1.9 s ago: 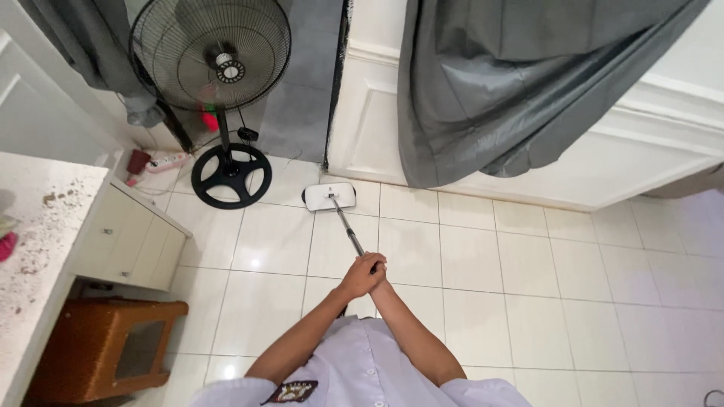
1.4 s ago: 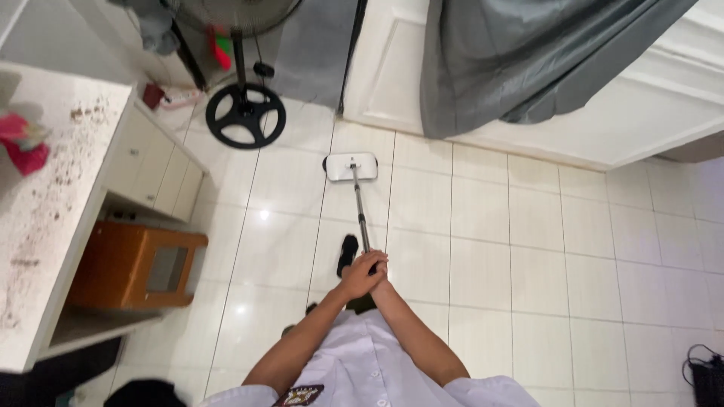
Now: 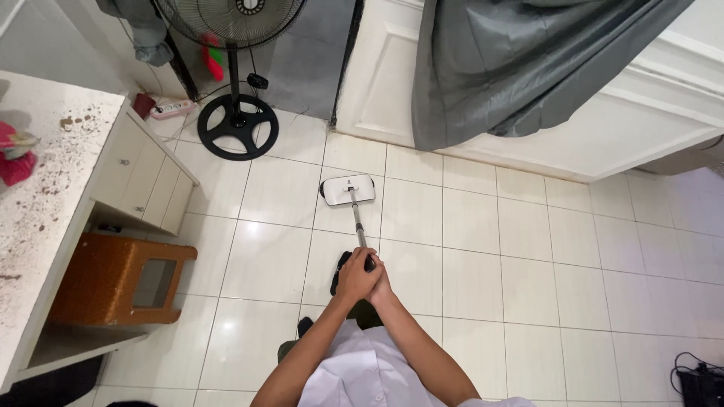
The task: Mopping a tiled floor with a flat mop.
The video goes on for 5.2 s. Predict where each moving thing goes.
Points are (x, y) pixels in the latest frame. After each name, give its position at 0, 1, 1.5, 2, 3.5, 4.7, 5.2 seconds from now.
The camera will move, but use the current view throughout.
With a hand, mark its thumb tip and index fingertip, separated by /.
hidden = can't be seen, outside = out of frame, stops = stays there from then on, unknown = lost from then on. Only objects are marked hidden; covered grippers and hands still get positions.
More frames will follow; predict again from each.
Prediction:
white flat mop with metal handle: (348, 190) (371, 126) (368, 125) (371, 156) (387, 194) (404, 119) (408, 131)
left hand: (381, 264)/(374, 251) (413, 183)/(406, 178) (409, 205)/(404, 191) (400, 239)/(393, 222) (420, 291)/(413, 272) (449, 174)/(435, 165) (445, 199)/(434, 187)
right hand: (373, 252)/(361, 248) (396, 187)/(384, 189) (398, 195)/(385, 196) (388, 222)/(374, 226) (405, 276)/(398, 274) (428, 178)/(421, 179) (424, 195)/(417, 198)

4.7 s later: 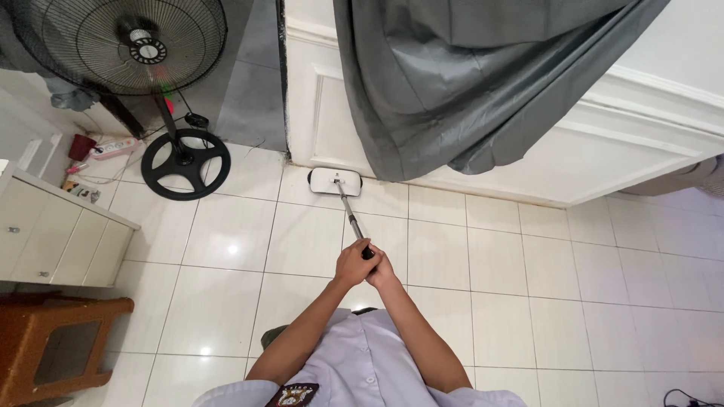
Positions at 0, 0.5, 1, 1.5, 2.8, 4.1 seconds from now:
white flat mop with metal handle: (336, 182) (342, 194) (341, 232) (352, 285) (387, 195) (396, 225)
left hand: (379, 255)/(368, 240) (378, 282)/(368, 263) (369, 337)/(355, 315) outside/(379, 381) (426, 278)/(406, 262) (438, 310)/(429, 301)
right hand: (370, 243)/(362, 245) (368, 261)/(359, 264) (355, 305)/(350, 309) (382, 373)/(380, 373) (411, 247)/(407, 257) (417, 275)/(416, 282)

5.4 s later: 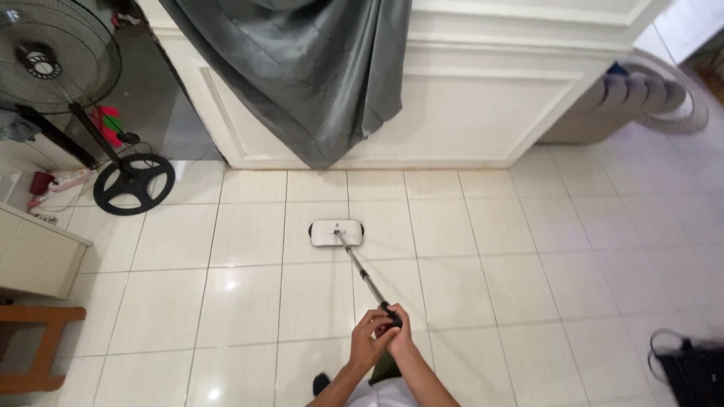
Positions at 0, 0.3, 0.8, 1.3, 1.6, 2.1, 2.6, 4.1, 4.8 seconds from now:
white flat mop with metal handle: (337, 233) (342, 211) (340, 175) (339, 177) (338, 184) (340, 206) (351, 231) (369, 180) (366, 151)
left hand: (397, 331)/(389, 322) (418, 286)/(411, 282) (392, 229)/(386, 225) (385, 232)/(381, 226) (393, 255)/(390, 243) (386, 310)/(384, 282) (380, 353)/(377, 321) (428, 237)/(427, 230) (433, 193)/(434, 189)
right hand: (392, 305)/(384, 309) (406, 268)/(402, 275) (381, 218)/(379, 226) (367, 218)/(370, 226) (375, 236)/(379, 240) (374, 269)/(377, 274) (384, 304)/(384, 309) (419, 235)/(416, 243) (429, 198)/(424, 204)

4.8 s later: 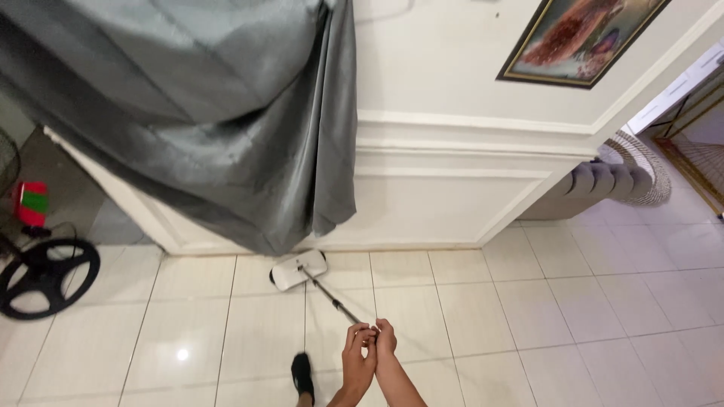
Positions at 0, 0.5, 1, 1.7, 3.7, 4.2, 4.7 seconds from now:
white flat mop with metal handle: (300, 269) (288, 237) (283, 225) (274, 257) (344, 241) (348, 248) (358, 273)
left hand: (372, 339)/(375, 333) (353, 261)/(341, 246) (340, 246)/(333, 227) (354, 365)/(350, 329) (378, 346)/(388, 324) (398, 351)/(405, 333) outside/(413, 396)
right hand: (379, 318)/(373, 325) (346, 233)/(346, 227) (337, 219)/(329, 218) (355, 330)/(341, 326) unknown

